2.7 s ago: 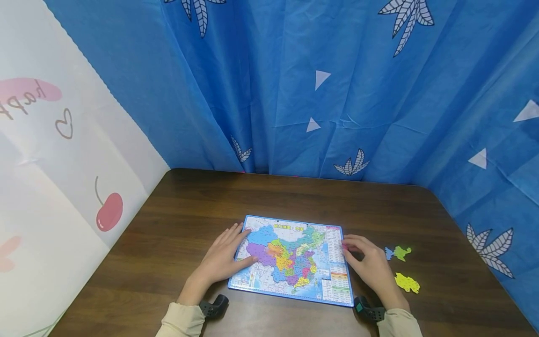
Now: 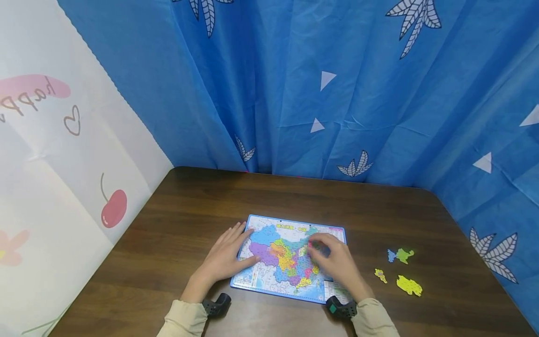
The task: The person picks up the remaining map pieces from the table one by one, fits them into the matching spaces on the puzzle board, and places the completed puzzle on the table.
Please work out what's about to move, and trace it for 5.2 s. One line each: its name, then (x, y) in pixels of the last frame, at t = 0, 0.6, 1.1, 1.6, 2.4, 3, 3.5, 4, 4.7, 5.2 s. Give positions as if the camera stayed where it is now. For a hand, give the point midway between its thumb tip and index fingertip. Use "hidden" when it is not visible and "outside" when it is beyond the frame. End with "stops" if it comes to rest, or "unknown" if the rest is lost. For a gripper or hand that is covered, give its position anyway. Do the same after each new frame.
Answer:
small pink map piece: (310, 244) (307, 245) (306, 247) (304, 249) (300, 252) stops
right hand: (309, 247) (305, 248) (304, 250) (302, 252) (299, 256) (299, 258) (298, 256) (297, 256) (298, 258) (302, 260)

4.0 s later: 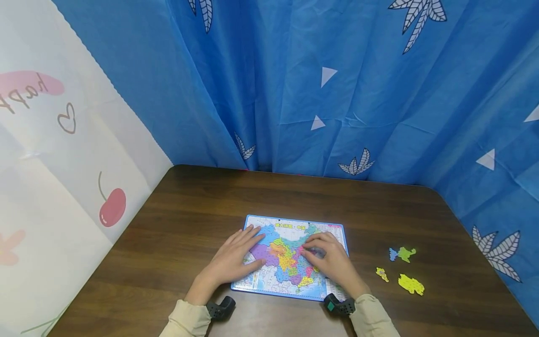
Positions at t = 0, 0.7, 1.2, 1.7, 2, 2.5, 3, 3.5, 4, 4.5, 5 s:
right hand: (302, 254) (302, 256) (306, 258) (312, 258) (316, 259) (314, 261) (319, 257) (327, 252) (336, 250) (347, 252) (358, 253)

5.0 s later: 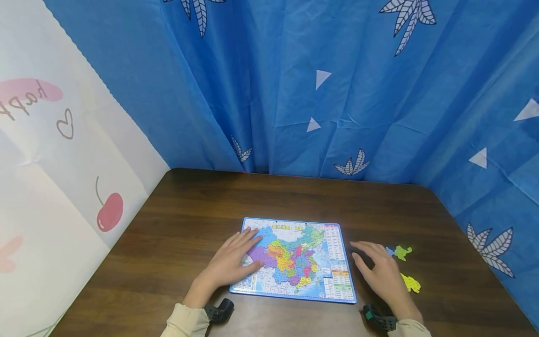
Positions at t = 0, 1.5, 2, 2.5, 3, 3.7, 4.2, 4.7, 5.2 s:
large yellow map piece: (410, 283) hidden hidden hidden (386, 266) (378, 259) (373, 253) (367, 249) (360, 246)
small blue map piece: (390, 251) (390, 251) (390, 251) (390, 251) (388, 250) (380, 246) (375, 239) stops
right hand: (355, 252) (391, 259) (400, 263) (394, 262) (387, 263) (373, 257) (367, 253) (362, 248) (352, 245)

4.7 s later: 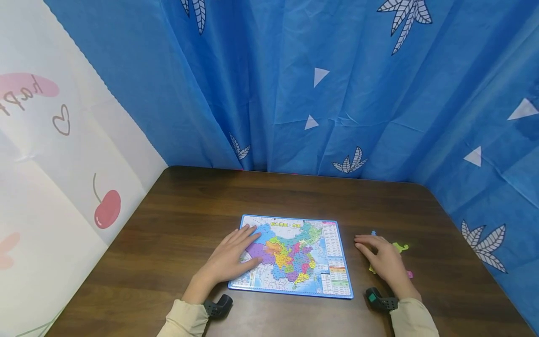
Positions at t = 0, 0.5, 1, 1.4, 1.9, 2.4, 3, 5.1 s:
large yellow map piece: (364, 246) (358, 242) (357, 239) (354, 238) (353, 237) (351, 235) (345, 234) (318, 233)
right hand: (359, 245) (349, 242) (354, 239) (357, 237) (356, 237) (353, 236) (346, 237) (316, 237)

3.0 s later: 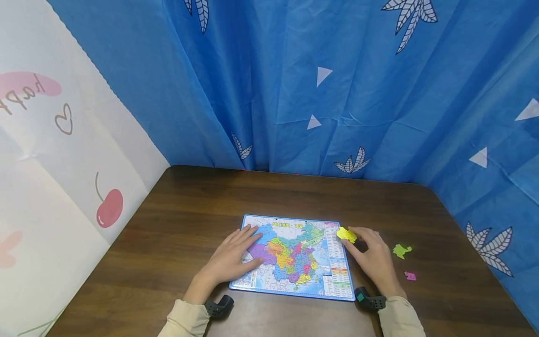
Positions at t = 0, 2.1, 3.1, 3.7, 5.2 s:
large yellow map piece: (347, 235) (320, 234) (310, 236) (307, 236) (287, 237)
right hand: (348, 238) (318, 238) (306, 241) (304, 241) (283, 241)

